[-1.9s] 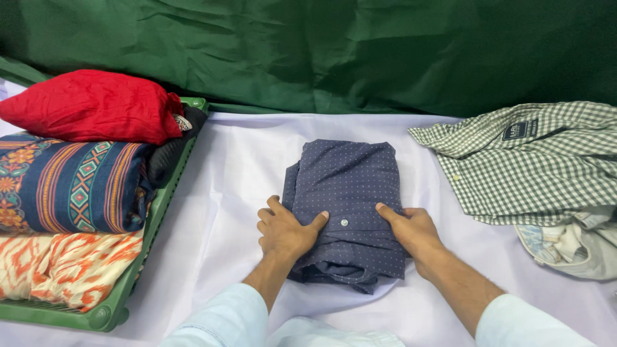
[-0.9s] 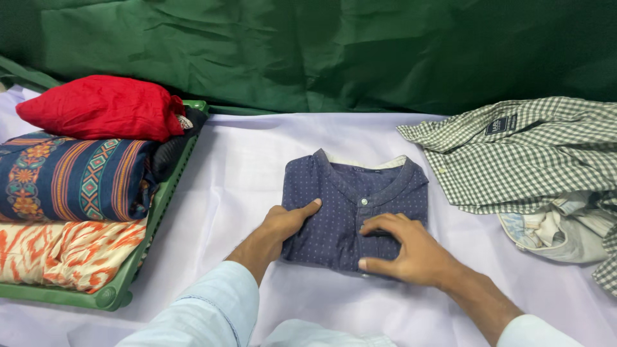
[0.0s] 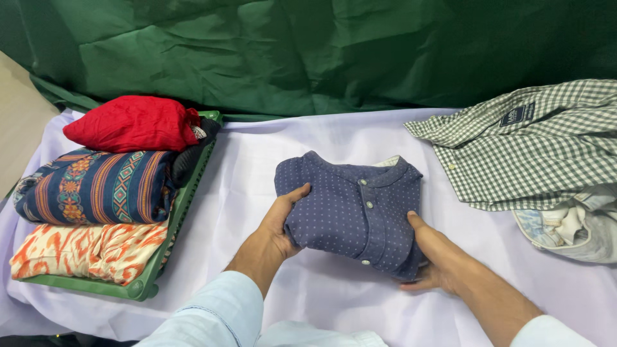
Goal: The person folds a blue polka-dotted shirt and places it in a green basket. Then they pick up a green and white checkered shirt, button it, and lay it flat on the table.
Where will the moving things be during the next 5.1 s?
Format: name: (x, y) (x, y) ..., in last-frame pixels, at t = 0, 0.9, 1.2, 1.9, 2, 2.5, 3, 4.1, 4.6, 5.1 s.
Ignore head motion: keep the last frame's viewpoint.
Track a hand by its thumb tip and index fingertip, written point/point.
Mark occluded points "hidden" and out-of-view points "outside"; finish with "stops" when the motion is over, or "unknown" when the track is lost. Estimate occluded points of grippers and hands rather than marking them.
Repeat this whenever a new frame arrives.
blue polka-dotted shirt: (351, 212) (290, 223) (278, 222) (221, 158) (206, 149) (178, 154) (182, 147) (141, 152) stops
left hand: (309, 186)/(328, 197) (226, 216)/(227, 221) (213, 220)/(210, 227) (125, 146)/(139, 147) (100, 135)/(118, 136) (85, 143)/(87, 145) (87, 138)/(50, 112) (272, 261)/(287, 210) (269, 260)/(284, 208) (275, 259)/(287, 208)
right hand: (411, 216)/(405, 242) (304, 210)/(309, 220) (283, 208)/(293, 219) (213, 149)/(224, 150) (196, 143)/(207, 145) (161, 145)/(178, 153) (174, 144)/(197, 154) (357, 264)/(400, 211) (364, 276)/(397, 218) (385, 283)/(413, 226)

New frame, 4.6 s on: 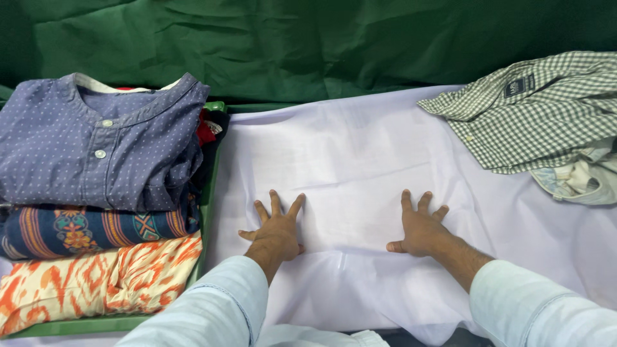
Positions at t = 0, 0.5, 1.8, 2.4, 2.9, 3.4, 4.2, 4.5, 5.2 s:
green and white checkered shirt: (535, 114) (535, 114) outside (570, 150) (536, 159) (469, 168) (456, 193) (453, 195) (447, 201)
left hand: (300, 251)/(303, 196) (307, 249)/(307, 196) (379, 237)/(379, 183) (427, 141)/(389, 144) (484, 152)/(448, 162) (319, 145)/(307, 163) (378, 187)/(353, 155) (380, 206)/(357, 175) (378, 211)/(356, 182)
right hand: (389, 249)/(409, 192) (408, 252)/(423, 197) (553, 109)/(544, 124) (532, 116)/(528, 121) (476, 156)/(460, 150) (568, 161)/(574, 164) (481, 188)/(474, 175) (495, 153)/(517, 148) (490, 163)/(498, 142)

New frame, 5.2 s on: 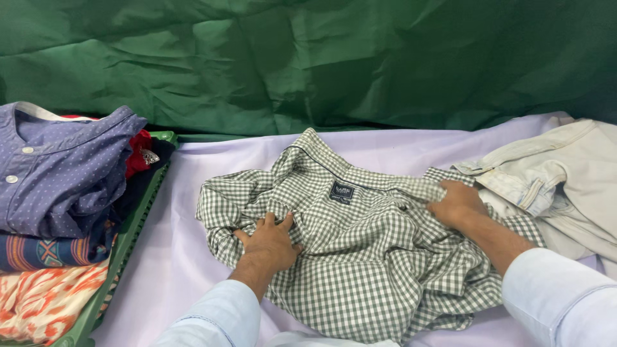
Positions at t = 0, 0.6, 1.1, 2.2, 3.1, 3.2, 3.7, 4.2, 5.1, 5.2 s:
left hand: (302, 248)/(289, 215) (332, 219)/(341, 177) (325, 245)/(319, 235) (336, 215)/(334, 205) (324, 191)/(323, 179) (314, 186)/(311, 178) (308, 168)/(299, 161) (365, 188)/(368, 185) (277, 175)/(264, 175) (275, 164)/(259, 171)
right hand: (427, 207)/(441, 186) (349, 216)/(331, 186) (343, 239)/(342, 226) (381, 207)/(378, 200) (344, 220)/(351, 205) (359, 209)/(364, 205) (381, 198)/(384, 198) (380, 211)/(393, 168) (472, 183)/(478, 171) (472, 188)/(478, 176)

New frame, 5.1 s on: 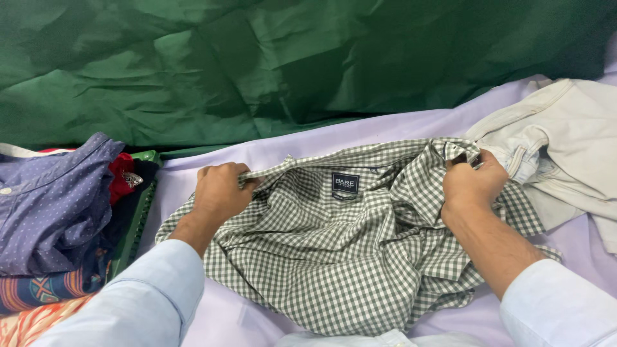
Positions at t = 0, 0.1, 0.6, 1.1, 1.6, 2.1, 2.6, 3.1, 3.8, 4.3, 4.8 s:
left hand: (261, 178)/(248, 179) (257, 167)/(243, 176) (250, 181)/(241, 182) (244, 174)/(236, 180) (311, 165)/(304, 155) (347, 211)/(342, 203) (335, 211)/(335, 208) (341, 221)/(336, 206) (338, 209)/(333, 203) (339, 209)/(333, 205) (338, 202)/(339, 201)
right hand: (453, 160)/(458, 147) (454, 164)/(459, 152) (468, 174)/(481, 174) (407, 191)/(413, 191) (343, 169)/(347, 150) (355, 196)/(358, 186) (351, 221)/(358, 222) (343, 211)/(343, 212) (347, 209)/(348, 204) (349, 210)/(347, 203) (350, 205)/(354, 203)

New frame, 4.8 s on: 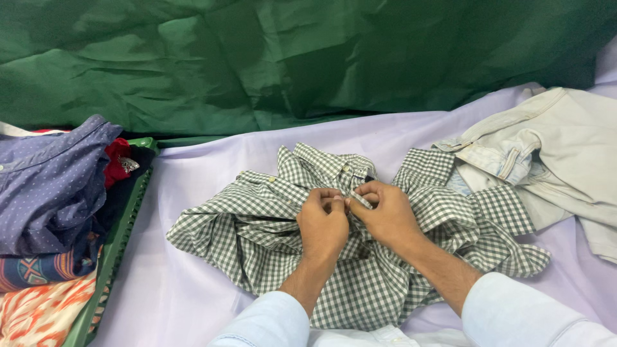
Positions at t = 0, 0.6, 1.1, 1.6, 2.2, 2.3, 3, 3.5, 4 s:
left hand: (338, 198)/(339, 197) (344, 195)/(329, 186) (344, 199)/(342, 209) (345, 202)/(346, 197) (281, 189)/(276, 184) (283, 195)/(280, 187) (341, 207)/(334, 197) (319, 211)/(316, 208) (303, 210)/(300, 206)
right hand: (350, 202)/(353, 200) (350, 199)/(347, 194) (352, 200)/(350, 195) (356, 202)/(359, 199) (366, 196)/(373, 191) (371, 182)/(377, 177) (356, 177)/(364, 177) (362, 204)/(369, 198) (390, 175)/(395, 171)

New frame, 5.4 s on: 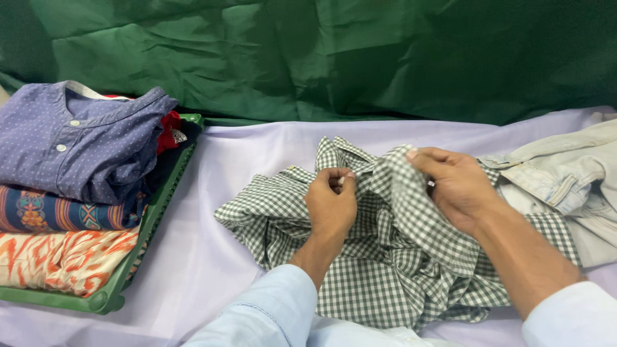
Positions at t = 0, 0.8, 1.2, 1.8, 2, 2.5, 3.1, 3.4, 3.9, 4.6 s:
left hand: (352, 176)/(351, 177) (380, 173)/(377, 174) (378, 180)/(375, 179) (375, 193)/(367, 191) (375, 192)/(366, 192) (373, 193)/(366, 191) (372, 198)/(363, 194) (362, 183)/(362, 181) (372, 184)/(373, 179) (376, 201)/(372, 193)
right hand: (412, 152)/(403, 159) (386, 173)/(393, 170) (383, 179)/(385, 174) (380, 192)/(382, 187) (379, 192)/(385, 193) (381, 191)/(382, 192) (377, 199)/(378, 192) (375, 198)/(383, 187) (389, 192)/(384, 187) (383, 197)/(383, 193)

